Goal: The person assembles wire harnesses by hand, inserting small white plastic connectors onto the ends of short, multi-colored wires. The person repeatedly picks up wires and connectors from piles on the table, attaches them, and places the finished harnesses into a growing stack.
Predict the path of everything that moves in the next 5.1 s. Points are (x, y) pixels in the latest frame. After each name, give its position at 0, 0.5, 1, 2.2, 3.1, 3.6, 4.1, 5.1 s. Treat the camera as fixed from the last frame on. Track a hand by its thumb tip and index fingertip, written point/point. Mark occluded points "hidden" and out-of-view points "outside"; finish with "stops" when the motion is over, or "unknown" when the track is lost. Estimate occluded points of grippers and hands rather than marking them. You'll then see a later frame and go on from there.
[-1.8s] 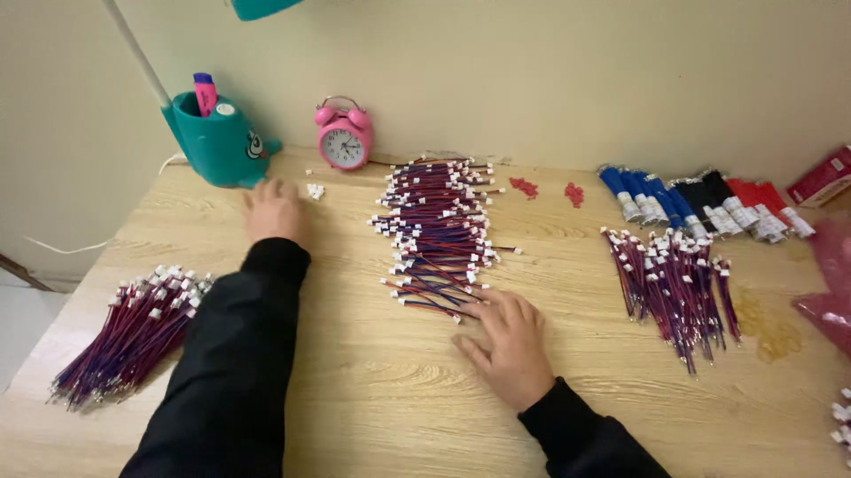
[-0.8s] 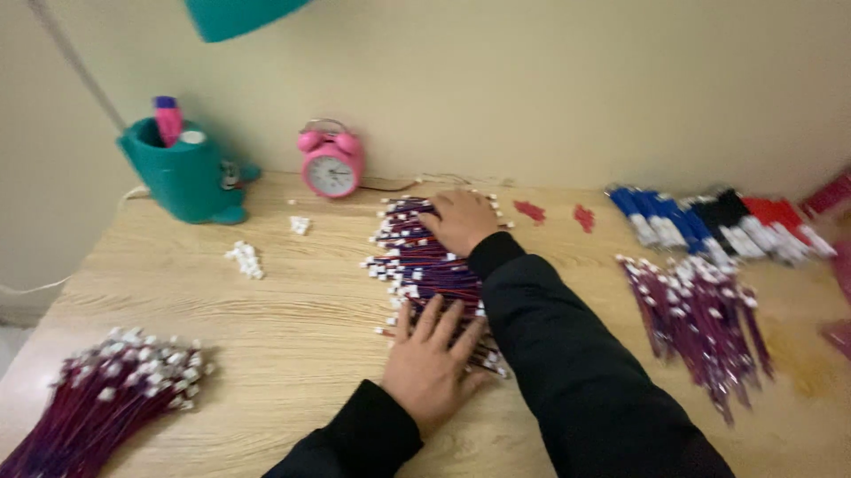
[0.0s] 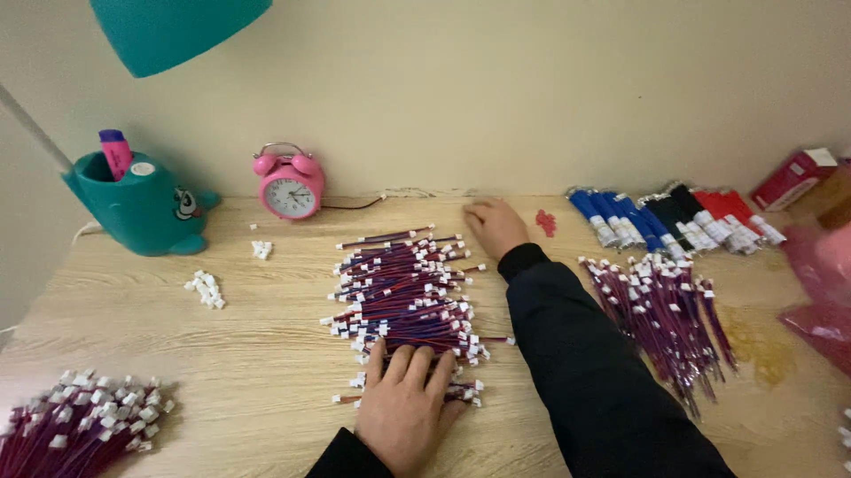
pile of short red and blue wires with white connectors: (406, 312) (404, 304) (410, 311) (399, 286) stops
heap of tiny red plastic clips: (481, 216) hidden hidden hidden (549, 432) stops
short red and blue wire with white connectors: hidden hidden hidden (426, 357) (447, 379) (452, 386) (453, 391) (448, 394)
left hand: (469, 404)/(453, 353) (464, 409)/(450, 350) (430, 406)/(429, 378) (372, 363)/(376, 340) (403, 400)/(408, 379) (407, 402)/(413, 383) stops
right hand: (465, 213)/(464, 207) (511, 280)/(506, 273) (542, 418)/(529, 399) (471, 353)/(471, 340) (580, 419)/(574, 408) (582, 429)/(562, 421) (551, 451)/(546, 439) (526, 447)/(524, 438)

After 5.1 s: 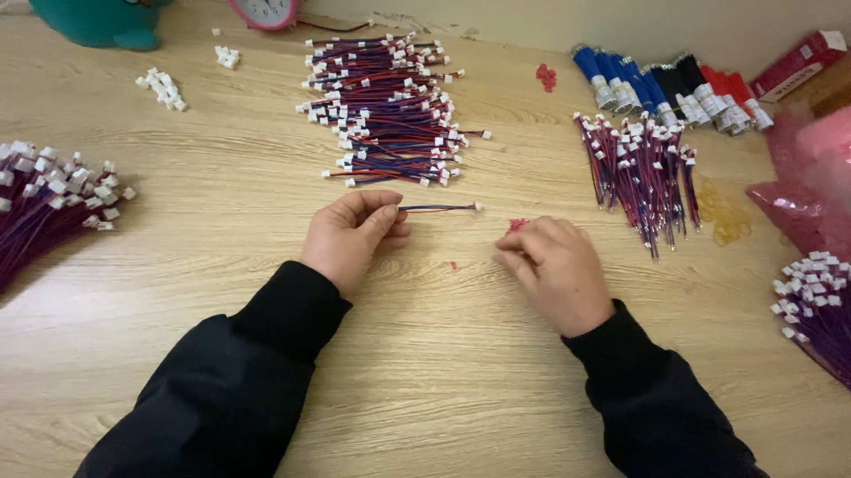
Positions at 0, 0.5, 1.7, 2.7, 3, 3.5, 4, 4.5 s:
short red and blue wire with white connectors: (428, 208) (429, 206) (429, 204) (442, 199) (438, 209) (444, 216) stops
left hand: (391, 209)/(396, 198) (393, 207)/(398, 197) (384, 201)/(387, 189) (387, 201)/(381, 180) (397, 208)/(389, 182) (403, 216)/(395, 184) stops
right hand: (499, 253)/(498, 247) (450, 264)/(457, 263) (413, 260)/(423, 255) (417, 213)/(412, 194) (406, 210)/(406, 203) (407, 220)/(408, 212) (402, 221)/(398, 213) (418, 226)/(410, 217)

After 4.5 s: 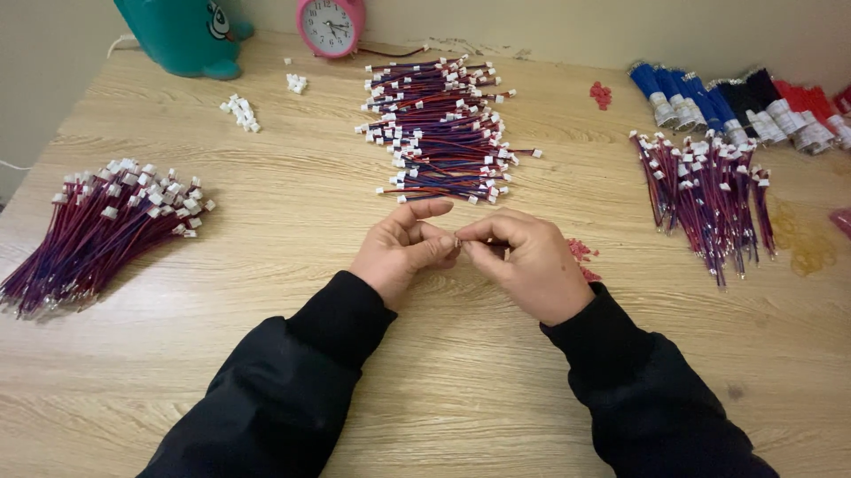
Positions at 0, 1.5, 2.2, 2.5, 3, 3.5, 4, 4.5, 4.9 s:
short red and blue wire with white connectors: (495, 243) (500, 244) (503, 244) (503, 244) (472, 279) (489, 305) stops
short red and blue wire with white connectors: hidden hidden hidden (434, 190) (434, 190) (437, 189) (499, 210) (485, 204) (485, 206)
left hand: (452, 241)/(446, 208) (457, 241)/(450, 208) (457, 242)/(454, 204) (466, 245)/(466, 210) (382, 197)/(375, 167) (398, 190)/(396, 181) (448, 216)/(444, 207) (437, 208)/(433, 200) (434, 209)/(433, 200)
right hand: (468, 246)/(461, 237) (471, 245)/(465, 238) (471, 247)/(465, 233) (472, 248)/(465, 234) (450, 280)/(443, 275) (548, 230)/(541, 222) (575, 254)/(559, 257) (569, 264)/(555, 269) (543, 267)/(537, 264)

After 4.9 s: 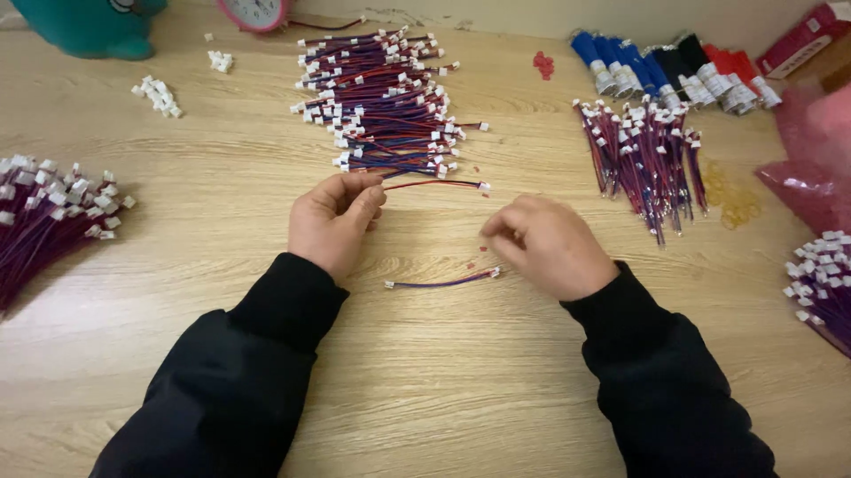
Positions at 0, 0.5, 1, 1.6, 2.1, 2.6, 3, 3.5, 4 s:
short red and blue wire with white connectors: (429, 183) (429, 186) (423, 185) (421, 188) (427, 196) (426, 201) stops
left hand: (379, 190)/(377, 181) (383, 190)/(380, 181) (380, 190)/(382, 178) (391, 197)/(384, 180) (391, 197)/(385, 181) (389, 192)/(393, 194) (389, 193)/(395, 200) stops
right hand: (492, 241)/(487, 239) (462, 267)/(470, 264) (445, 236)/(439, 223) (402, 209)/(396, 188) (396, 200)/(391, 191) (397, 199)/(381, 188) (397, 201)/(383, 189) (393, 202)/(389, 195) (391, 201)/(386, 199)

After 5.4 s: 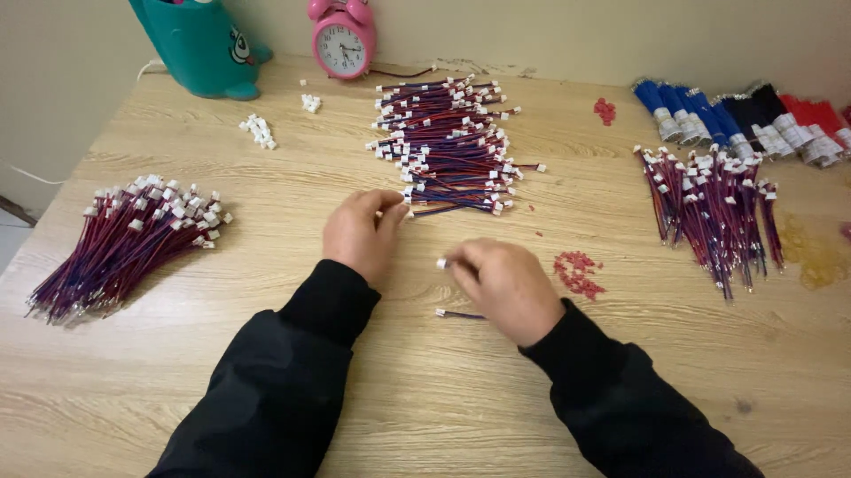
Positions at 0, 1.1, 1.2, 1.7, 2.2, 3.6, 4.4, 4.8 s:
short red and blue wire with white connectors: (472, 270) (492, 317) stops
left hand: (403, 207)/(400, 198) (414, 205)/(418, 206) (411, 202)/(417, 204) (425, 223)/(423, 217) (398, 194)/(401, 197) (415, 221)/(414, 214) (411, 207)/(405, 198) (410, 211)/(410, 199)
right hand: (455, 267)/(447, 261) (545, 212)/(546, 207) (537, 206)/(541, 201) (542, 194)/(543, 196) (524, 200)/(514, 198) (507, 204)/(506, 191) (506, 199)/(507, 186) (483, 207)/(477, 196)

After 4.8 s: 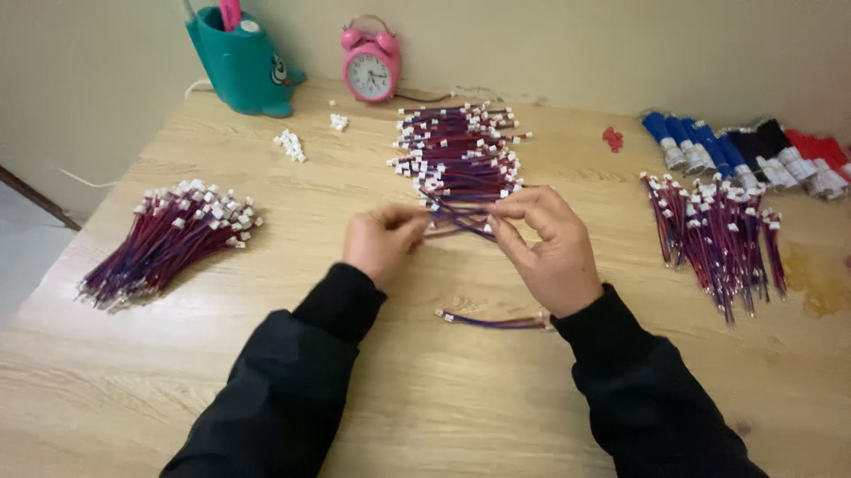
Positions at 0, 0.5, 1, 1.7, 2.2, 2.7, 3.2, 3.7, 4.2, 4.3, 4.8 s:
short red and blue wire with white connectors: (465, 212) (490, 241) (493, 246) (497, 248) (493, 250) (498, 255) (484, 278) (477, 318) stops
short red and blue wire with white connectors: hidden hidden hidden hidden hidden hidden (465, 214) (465, 214) (469, 216) (471, 218) (499, 231)
left hand: (426, 225)/(426, 214) (455, 238)/(451, 223) (458, 242)/(452, 226) (462, 246)/(456, 228) (459, 246)/(454, 227) (460, 251)/(458, 224) (426, 231)/(432, 214) (423, 223)/(423, 217) (435, 215)/(432, 201) (444, 225)/(445, 216) (461, 247)/(458, 238)
right hand: (493, 221)/(488, 210) (470, 241)/(460, 234) (469, 244)/(460, 230) (470, 250)/(465, 236) (465, 247)/(456, 237) (475, 254)/(465, 242) (468, 274)/(454, 268) (529, 244)/(525, 237) (555, 267)/(552, 265) (546, 289)/(547, 283) (536, 298)/(550, 297)

